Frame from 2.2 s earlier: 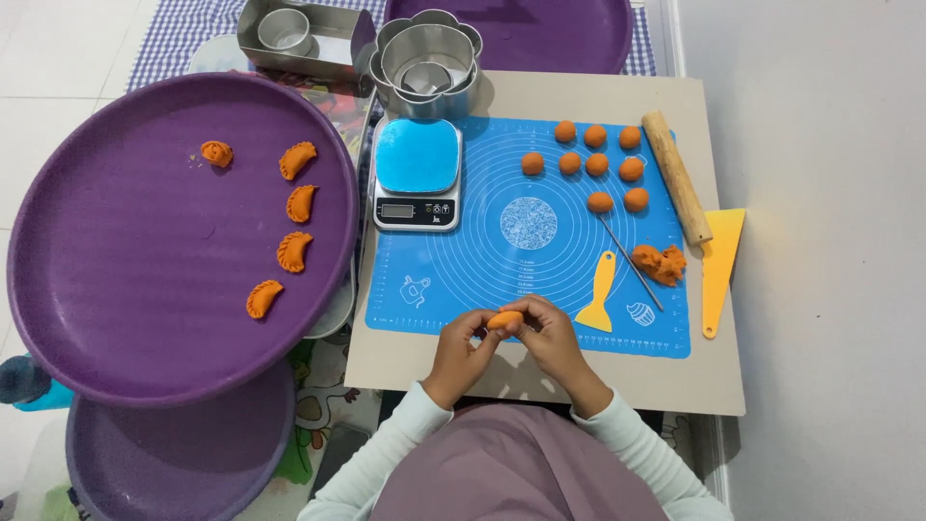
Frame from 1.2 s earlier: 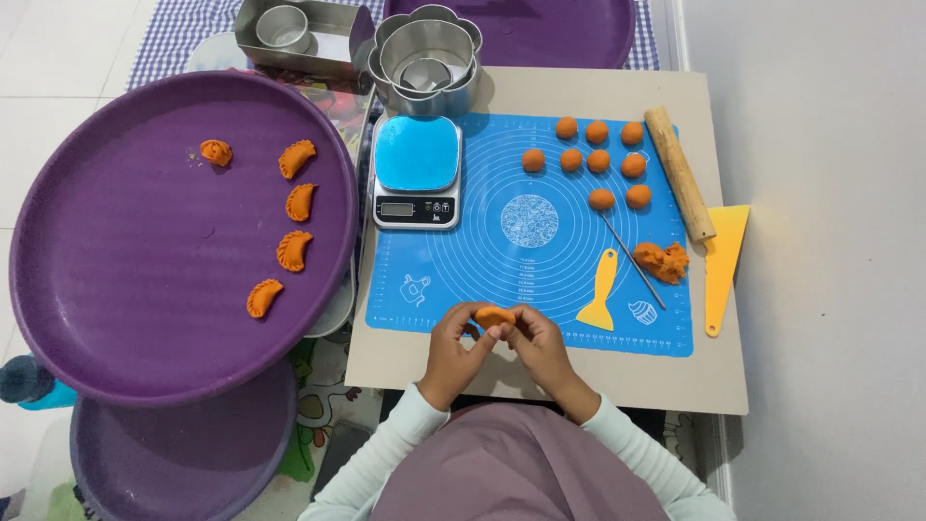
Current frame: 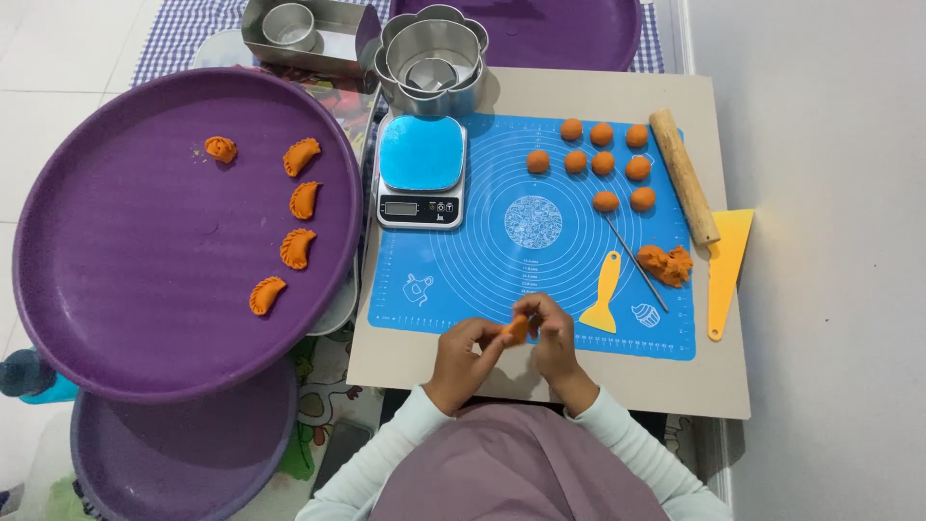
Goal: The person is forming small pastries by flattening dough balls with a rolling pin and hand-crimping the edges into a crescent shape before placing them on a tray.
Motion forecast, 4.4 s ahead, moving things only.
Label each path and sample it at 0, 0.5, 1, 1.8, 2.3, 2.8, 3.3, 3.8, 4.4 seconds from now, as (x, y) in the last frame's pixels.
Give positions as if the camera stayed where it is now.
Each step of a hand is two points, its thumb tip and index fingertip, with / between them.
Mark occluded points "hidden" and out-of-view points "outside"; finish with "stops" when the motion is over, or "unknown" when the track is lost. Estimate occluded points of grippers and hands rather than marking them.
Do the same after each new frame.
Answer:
orange dough piece: (515, 330) (517, 342) (518, 342) (530, 254) (535, 257) (524, 261) stops
wooden rolling pin: (684, 177) (684, 177) (684, 177) (684, 177) (682, 167) (606, 179) (511, 252) (519, 246) (520, 252)
left hand: (511, 334)/(506, 333) (531, 351)/(518, 334) (533, 357)/(514, 326) (511, 269)/(508, 242) (536, 262)/(543, 230) (536, 275)/(518, 230) (495, 222)/(478, 196) (498, 218)/(481, 188) (496, 238)/(481, 209)
right hand: (559, 326)/(515, 313) (518, 312)/(525, 337) (527, 301)/(522, 319) (546, 240)/(544, 233) (666, 197)/(692, 174) (613, 214)/(625, 186) (541, 267)/(527, 245) (543, 218)/(552, 193) (547, 236)/(547, 211)

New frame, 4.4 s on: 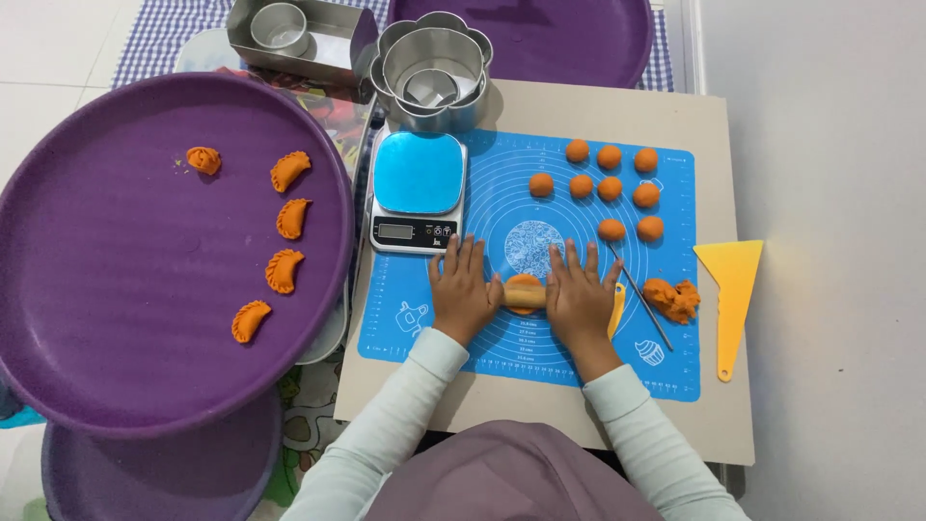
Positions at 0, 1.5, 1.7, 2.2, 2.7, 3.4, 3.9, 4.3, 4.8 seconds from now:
orange dough piece: (524, 295) (525, 278) (525, 289) (526, 312) (526, 286) (527, 273) (530, 311) (535, 344) (522, 367)
wooden rolling pin: (522, 295) (523, 286) (523, 299) (521, 327) (524, 295) (525, 283) (525, 327) (519, 359) (510, 387)
left hand: (497, 277)/(482, 245) (504, 249)/(483, 201) (501, 269)/(482, 224) (493, 333)/(483, 280) (495, 278)/(486, 225) (499, 252)/(492, 199) (507, 335)/(503, 286) (546, 376)/(546, 326) (537, 362)/(540, 362)
right hand: (551, 274)/(551, 247) (545, 253)/(559, 211) (549, 268)/(555, 230) (546, 316)/(559, 279) (544, 264)/(552, 231) (540, 239)/(553, 201) (544, 323)/(559, 274) (558, 348)/(565, 305) (560, 368)/(565, 334)

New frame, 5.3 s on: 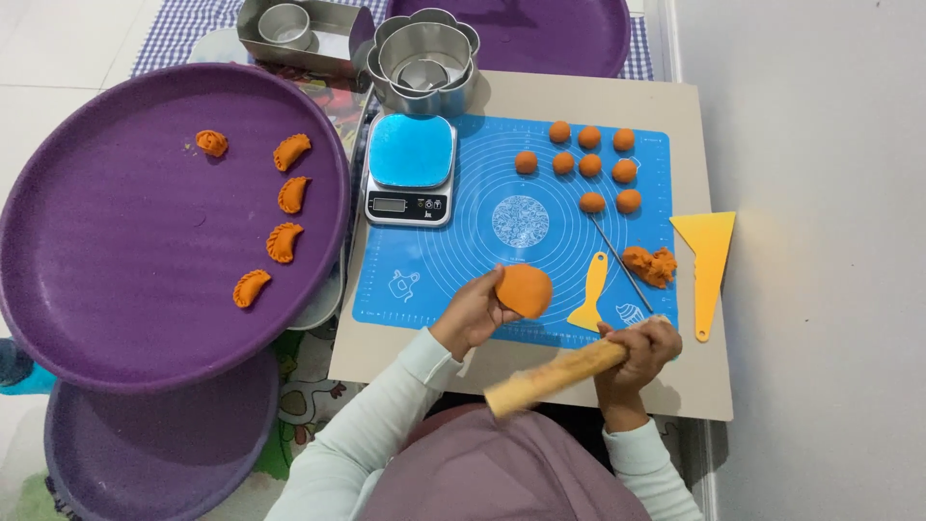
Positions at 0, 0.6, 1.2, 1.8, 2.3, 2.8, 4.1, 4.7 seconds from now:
orange dough piece: (524, 291) (502, 274) (492, 269) (492, 269) (492, 269) (492, 269) (500, 248) (494, 280)
wooden rolling pin: (567, 372) (573, 273) (498, 281) (497, 273) (501, 247) (500, 270) (501, 248) (497, 281)
left hand: (501, 264)/(525, 270) (507, 272)/(485, 247) (454, 241)/(439, 207) (483, 244)/(461, 204) (485, 196)/(458, 152) (477, 249)/(451, 204) (480, 208)/(454, 162) (477, 292)/(456, 241)
right hand: (603, 320)/(609, 338) (565, 326)/(594, 307) (516, 302)/(529, 275) (514, 268)/(522, 230) (515, 213)/(541, 173) (515, 261)/(534, 220) (518, 211)/(544, 172) (523, 278)/(538, 241)

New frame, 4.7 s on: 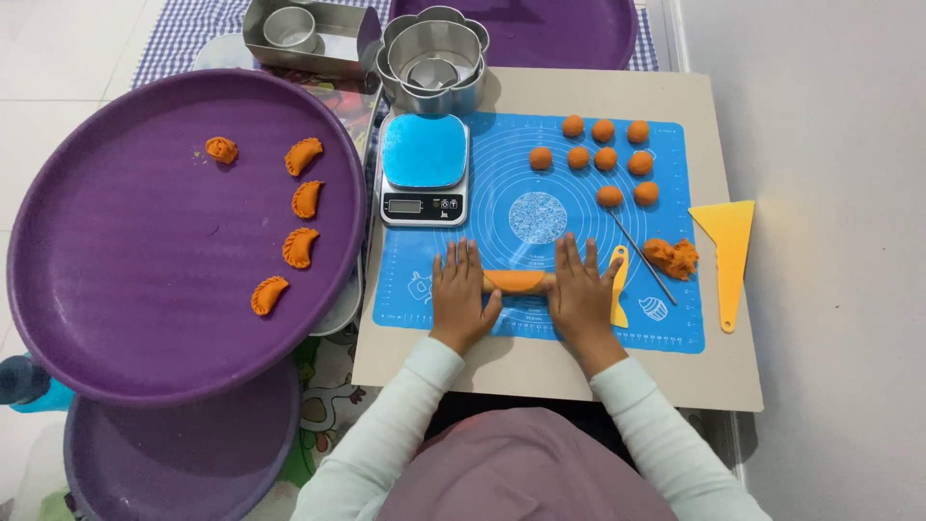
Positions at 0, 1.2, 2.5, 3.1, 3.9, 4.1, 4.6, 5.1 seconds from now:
orange dough piece: (514, 281) (516, 288) (523, 343) (517, 369) (479, 364) (470, 360) (461, 345) (500, 318)
wooden rolling pin: (518, 282) (514, 288) (500, 348) (487, 350) (679, 173) (678, 162) (665, 162) (667, 165)
left hand: (498, 294)/(476, 243) (510, 308)/(482, 262) (530, 369)/(530, 321) (520, 349)/(507, 360) (485, 344)/(484, 348) (478, 341)/(474, 348) (469, 328)/(464, 336) (501, 320)/(496, 333)
right hand: (545, 278)/(558, 240) (545, 294)/(548, 260) (560, 343)/(558, 330) (516, 394)/(507, 372) (672, 200)/(689, 203) (669, 186)/(689, 188) (659, 190)/(678, 187) (529, 319)/(473, 338)

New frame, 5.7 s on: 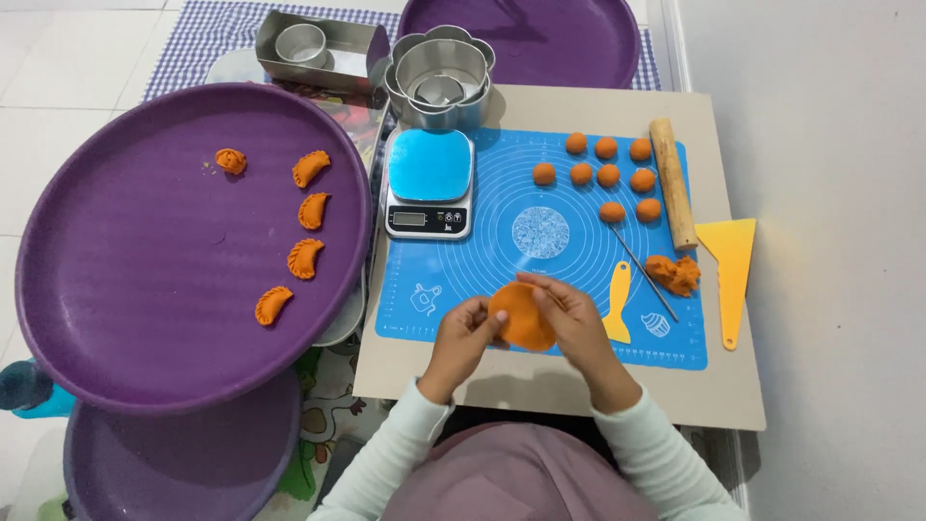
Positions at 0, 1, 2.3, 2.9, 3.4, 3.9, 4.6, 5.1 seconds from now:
orange dough piece: (522, 317) (527, 279) stops
wooden rolling pin: (673, 184) (677, 182) (533, 272) (531, 301) (531, 272) (532, 280) (534, 275) (533, 271)
left hand: (505, 312)/(506, 311) (512, 266)/(502, 261) (501, 243)/(482, 219) (501, 300)/(477, 266) (505, 239)/(475, 208) (509, 262)/(476, 221) (515, 259)/(477, 217) (519, 253)/(477, 205)
right hand: (537, 289)/(521, 275) (664, 213)/(687, 182) (553, 258)/(559, 224) (557, 302)/(573, 265) (549, 242)/(566, 208) (554, 254)/(568, 219) (555, 247)/(569, 214) (558, 245)/(570, 204)

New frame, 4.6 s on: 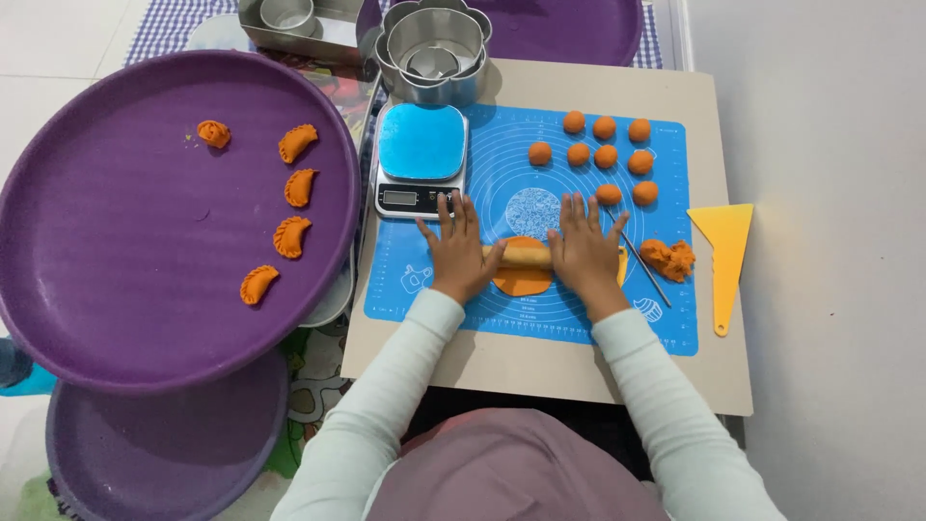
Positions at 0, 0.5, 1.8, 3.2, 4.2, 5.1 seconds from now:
wooden rolling pin: (525, 258) (524, 252) (524, 242) (521, 259) (525, 240) (648, 159)
left hand: (507, 241)/(468, 197) (511, 235)/(469, 185) (518, 225)/(475, 172) (525, 277)/(481, 214) (527, 228)/(484, 177) (454, 296)/(424, 253)
right hand: (548, 229)/(563, 196) (552, 227)/(565, 185) (541, 208)/(565, 168) (542, 242)/(560, 205) (535, 202)/(559, 167) (659, 187)/(669, 186)

